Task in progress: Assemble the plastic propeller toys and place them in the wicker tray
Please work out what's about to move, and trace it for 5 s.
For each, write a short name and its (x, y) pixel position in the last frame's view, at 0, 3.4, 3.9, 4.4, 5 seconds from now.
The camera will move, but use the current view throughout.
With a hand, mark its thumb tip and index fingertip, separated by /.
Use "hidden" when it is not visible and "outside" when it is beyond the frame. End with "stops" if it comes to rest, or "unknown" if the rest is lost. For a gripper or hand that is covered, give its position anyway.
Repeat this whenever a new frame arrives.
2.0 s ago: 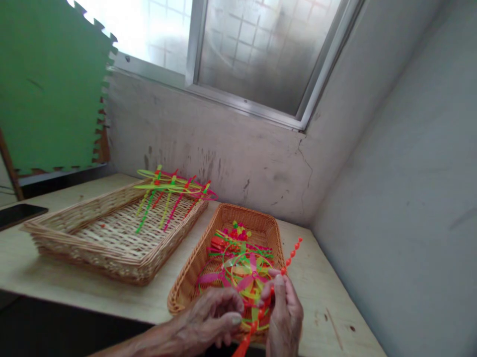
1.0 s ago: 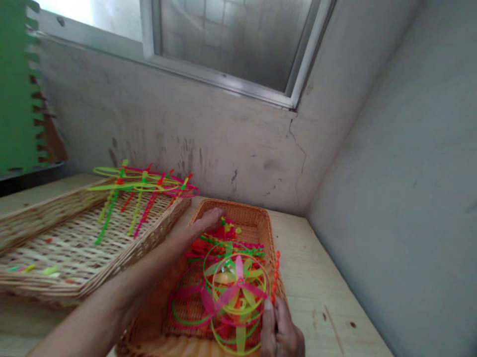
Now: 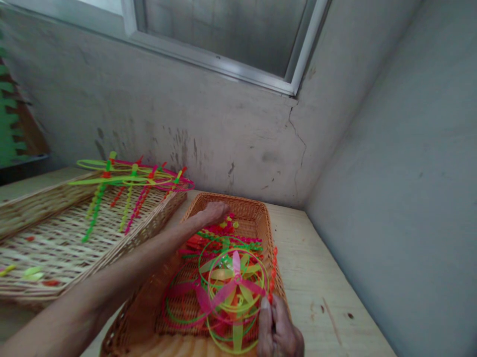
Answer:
orange twisted stick: (272, 288) hidden (268, 341) (269, 338) (259, 331)
pink ring propeller: (237, 281) (237, 281) (237, 281) (238, 275) (220, 282)
left hand: (227, 216)/(226, 217) (205, 289)/(217, 275) (207, 301)/(214, 308) (214, 296)/(214, 305) (178, 283)/(174, 278)

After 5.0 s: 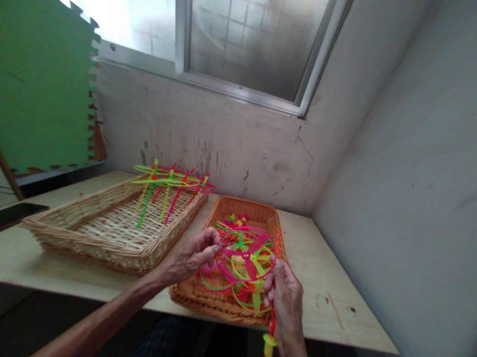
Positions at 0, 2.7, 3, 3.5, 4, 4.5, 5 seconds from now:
orange twisted stick: (275, 291) (264, 293) (293, 292) (244, 211) (241, 203) (248, 201) (255, 209)
pink ring propeller: (247, 255) (258, 274) (263, 259) (251, 205) (244, 195) (248, 199) (256, 216)
yellow plastic launcher sleeve: (269, 344) (261, 302) (255, 268) (246, 223) (238, 218) (257, 217) (257, 224)
left hand: (223, 248)/(217, 248) (260, 264)/(260, 262) (259, 247)/(254, 252) (247, 195)/(243, 198) (245, 181)/(242, 185) (245, 180)/(242, 183) (256, 188)/(253, 191)
right hand: (278, 260)/(270, 263) (266, 306)/(264, 298) (277, 289)/(278, 272) (263, 281)/(257, 277) (267, 284)/(258, 278) (266, 284)/(258, 279) (265, 283)/(254, 283)

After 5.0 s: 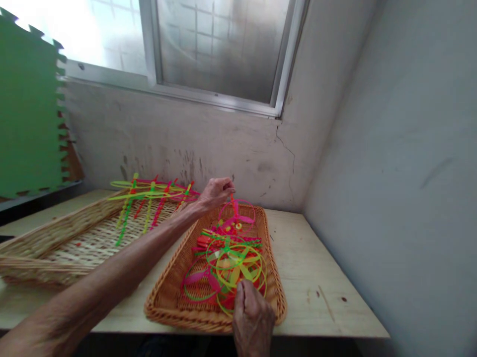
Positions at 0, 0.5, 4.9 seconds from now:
pink ring propeller: (236, 218) (239, 232) (155, 194)
left hand: (233, 190)/(232, 193) (235, 196)/(233, 199) (220, 229)/(218, 235)

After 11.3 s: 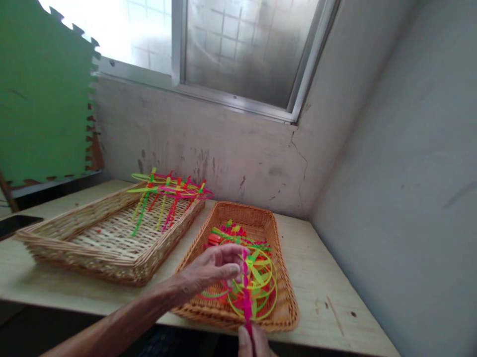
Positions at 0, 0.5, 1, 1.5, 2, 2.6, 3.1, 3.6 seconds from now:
pink twisted stick: hidden (243, 300) (254, 292) (274, 287) (279, 283) (276, 287) (278, 283) (287, 290)
pink plastic launcher sleeve: hidden hidden (249, 349) (265, 337) (265, 332) (265, 339) (271, 328) (276, 347)
green ring propeller: hidden hidden (237, 251) (237, 251) (237, 251) (240, 250) (250, 251) (251, 267)
left hand: (240, 271)/(248, 257) (250, 270)/(244, 282) (238, 229)/(238, 231) (226, 228)/(229, 231) (237, 233)/(236, 238) (232, 260)/(228, 265) (229, 231)/(226, 233) (231, 242)/(230, 244)

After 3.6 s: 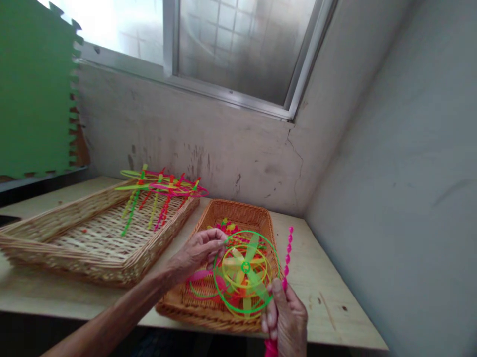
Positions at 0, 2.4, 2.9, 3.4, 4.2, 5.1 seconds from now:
pink twisted stick: (282, 290) hidden hidden (264, 285) (249, 219) (229, 211)
pink plastic launcher sleeve: (271, 348) hidden hidden hidden (259, 235) (226, 226)
green ring propeller: (247, 267) (244, 242) (244, 244) (250, 244) (241, 205) (232, 202)
left hand: (226, 242)/(225, 244) (232, 245)/(234, 246) (234, 253)/(236, 257) (228, 229)/(240, 227) (239, 194)/(236, 196) (235, 186)/(233, 190)

